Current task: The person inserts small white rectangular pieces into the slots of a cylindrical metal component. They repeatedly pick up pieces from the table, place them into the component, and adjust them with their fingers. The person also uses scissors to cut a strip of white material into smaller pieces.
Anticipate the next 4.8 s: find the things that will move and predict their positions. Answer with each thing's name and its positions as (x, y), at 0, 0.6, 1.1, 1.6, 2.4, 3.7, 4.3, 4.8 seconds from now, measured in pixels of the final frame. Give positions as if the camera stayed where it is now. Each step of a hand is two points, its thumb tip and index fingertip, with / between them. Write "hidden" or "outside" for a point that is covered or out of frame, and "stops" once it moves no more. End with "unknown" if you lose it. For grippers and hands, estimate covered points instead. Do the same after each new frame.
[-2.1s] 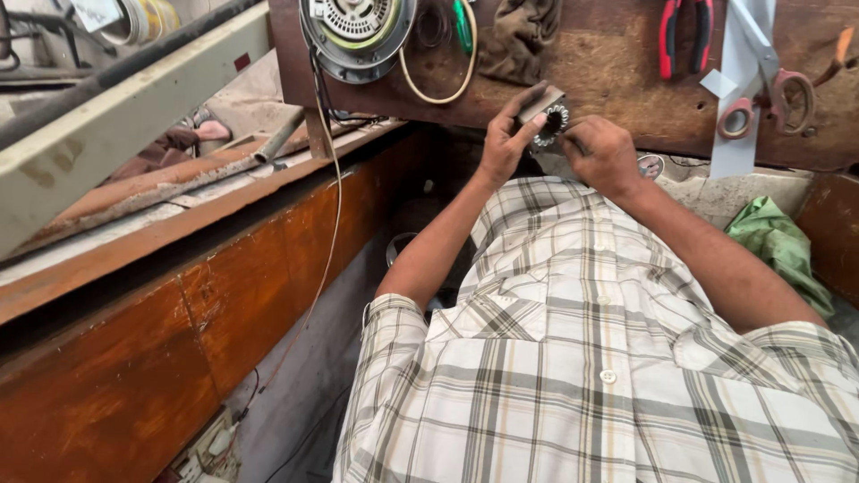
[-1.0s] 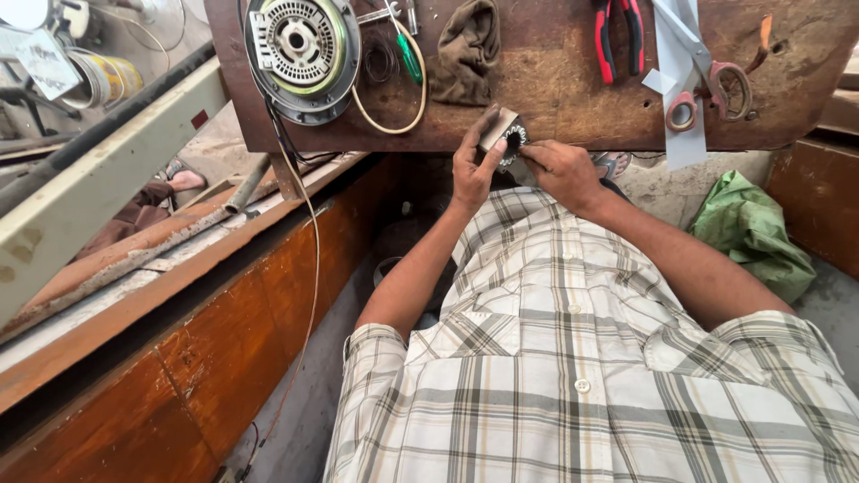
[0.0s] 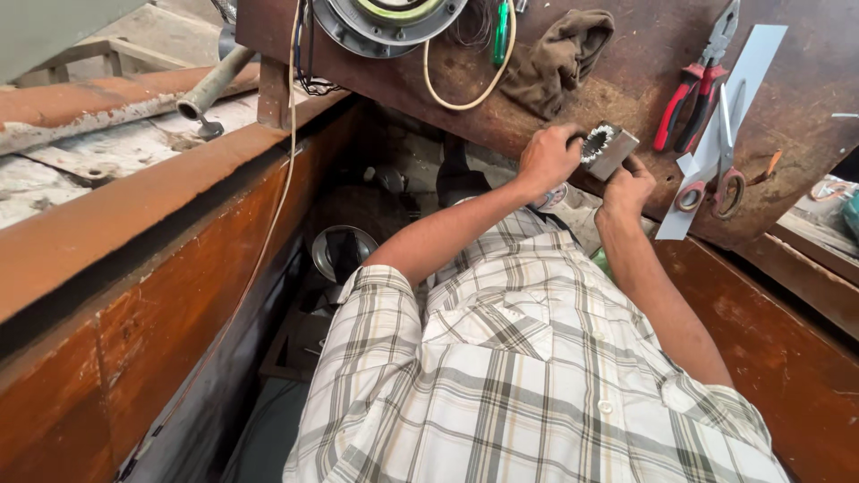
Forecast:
metal motor stator with slots: (608, 150) (604, 151) (611, 152) (611, 149) (604, 145) (643, 142) (631, 133) (620, 134)
left hand: (580, 138)/(580, 130) (584, 137)/(577, 133) (588, 130)/(584, 123) (568, 118)/(571, 108) (554, 114)/(556, 104) (615, 106)/(607, 121) (602, 90)/(600, 105) (569, 117)/(570, 110)

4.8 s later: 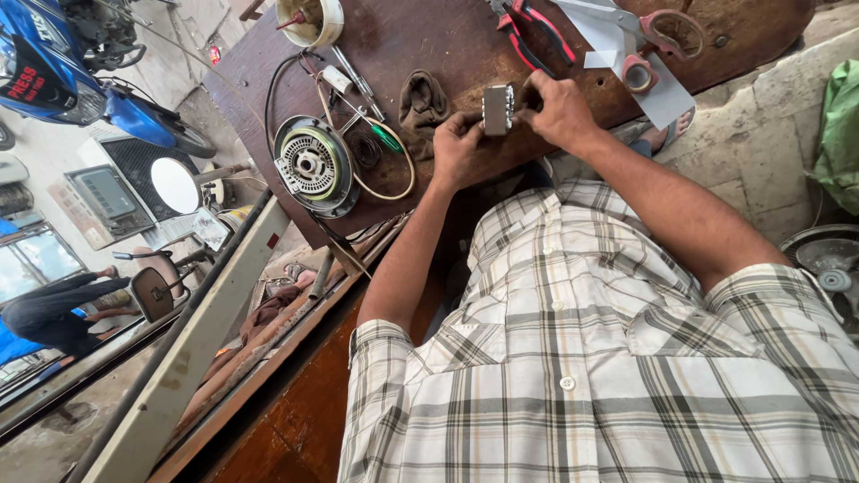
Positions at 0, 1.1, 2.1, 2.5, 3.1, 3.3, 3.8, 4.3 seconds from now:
scissors with reddish handles: (631, 30) (628, 26) (539, 130) (601, 35) (590, 36) stops
small white insulation piece: hidden (455, 110) (511, 105) (525, 112) (535, 121) (536, 120) (539, 123) (533, 126)
left hand: (483, 123)/(485, 116) (447, 117)/(444, 99) (503, 106)/(506, 92) (514, 114)/(517, 99) (524, 126)/(526, 112) (527, 129)/(530, 111) (526, 129)/(529, 115) (524, 140)/(523, 126)
right hand: (516, 114)/(528, 97) (634, 58)/outside (538, 186)/(538, 104) (586, 84)/(600, 43) (546, 120)/(546, 110) (539, 123)/(543, 105) (593, 79)/(591, 67) (543, 136)/(539, 127)

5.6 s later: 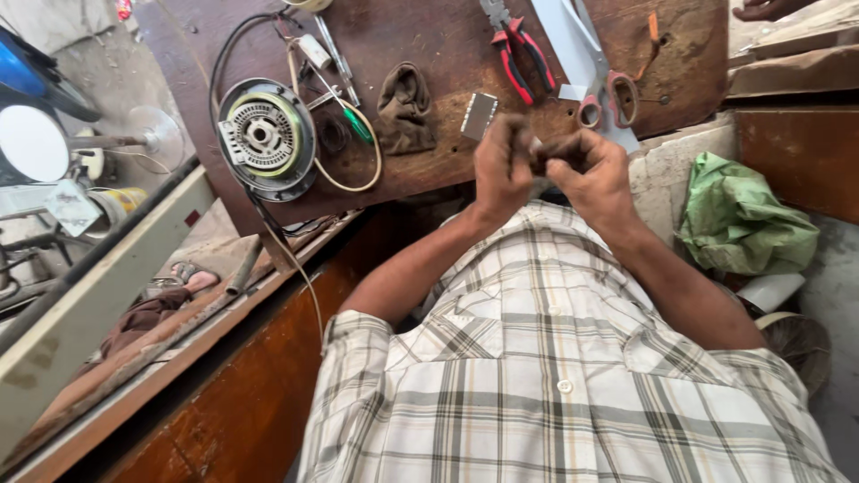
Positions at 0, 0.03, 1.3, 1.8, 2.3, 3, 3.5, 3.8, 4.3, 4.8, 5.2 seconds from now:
metal motor stator with slots: (479, 115) (479, 115) (504, 103) (490, 127) (487, 128) (482, 131) (502, 118) (497, 110) stops
small white insulation piece: (536, 145) (525, 136) (547, 120) hidden hidden hidden hidden hidden hidden hidden hidden
left hand: (521, 131)/(524, 126) (521, 131)/(522, 125) (515, 100)/(493, 80) (479, 124)/(480, 103) (477, 135)/(474, 109) (474, 135)/(468, 109) (512, 129)/(491, 99) (513, 117)/(470, 98) (502, 137)/(463, 117) (504, 131)/(477, 118) (504, 129)/(479, 121)
right hand: (547, 161)/(548, 152) (547, 162)/(547, 150) (546, 128)/(554, 120) (507, 146)/(508, 140) (501, 148)/(507, 142) (507, 148)/(503, 134) (525, 130)/(520, 133) (537, 119)/(529, 127) (541, 137)/(533, 130) (528, 130)/(515, 127) (519, 131)/(507, 127)

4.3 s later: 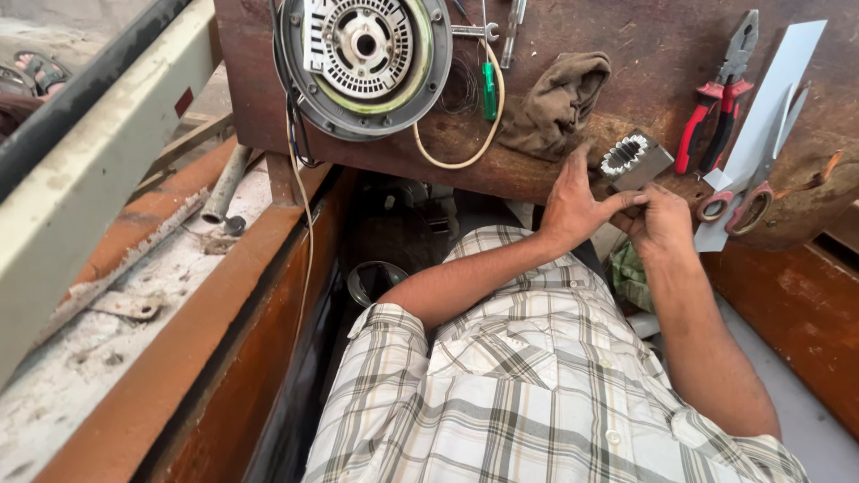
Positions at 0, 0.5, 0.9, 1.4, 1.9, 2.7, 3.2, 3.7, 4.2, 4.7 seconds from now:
scissors with reddish handles: (758, 177) (758, 177) (758, 177) (758, 177) (757, 193) outside stops
long white insulation strip: (760, 131) (760, 131) (760, 131) (760, 131) (760, 131) (760, 131) (760, 131) (760, 131) (760, 131) (809, 100)
small orange tool with wire: (828, 169) (828, 169) (828, 169) (828, 169) (828, 169) (796, 185) (753, 202) (720, 229) stops
left hand: (637, 197)/(581, 137) (635, 188)/(593, 146) (627, 181)/(589, 147) (627, 177)/(612, 118) (645, 197)/(649, 149) (564, 296)/(554, 283) (559, 293)/(545, 280) (518, 304)/(494, 297) (516, 294)/(502, 283) (493, 302)/(470, 302)
right hand: (635, 192)/(627, 179) (627, 179)/(614, 168) (608, 169)/(595, 157) (646, 181)/(680, 165) (685, 207)/(741, 178) (779, 188)/(813, 176) (784, 192)/(792, 177) (779, 189)/outside outside (722, 169)/(801, 125)

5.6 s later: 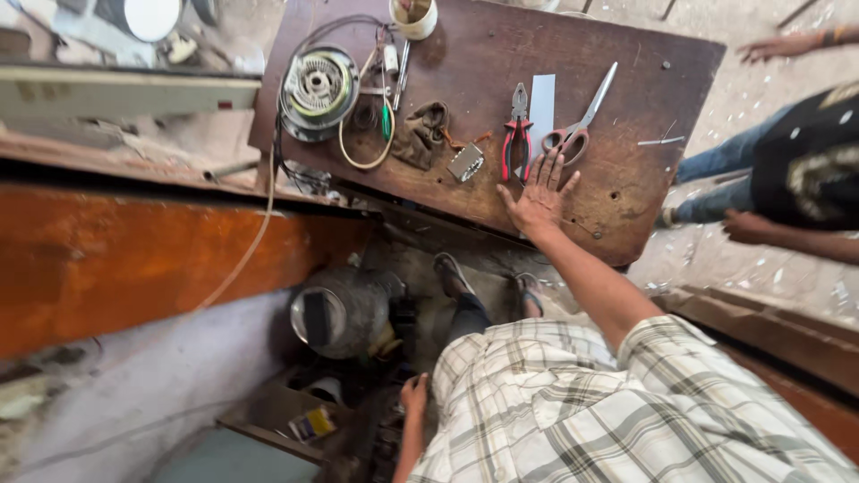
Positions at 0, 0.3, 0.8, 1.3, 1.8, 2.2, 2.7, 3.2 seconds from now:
metal motor stator with slots: (466, 162) (466, 162) (466, 162) (466, 162) (468, 175) (540, 190) (532, 184) (519, 177)
long white insulation strip: (541, 121) (538, 103) (529, 96) (513, 111) (493, 138) stops
red and black pliers: (517, 130) (510, 114) (503, 112) (491, 120) (471, 119) stops
left hand: (429, 354)/(419, 357) (438, 361)/(430, 365) (424, 361)/(416, 363) (426, 382)/(424, 384) (433, 393)/(428, 400) (434, 379)/(430, 384) (430, 365)/(424, 364) (429, 411)/(431, 417)
right hand: (499, 186)/(543, 153) (496, 162)/(539, 130) (492, 156)/(533, 126) (484, 163)/(518, 123) (461, 169)/(490, 135) (540, 197)/(563, 162) (541, 186)/(562, 163) (528, 181)/(545, 156)

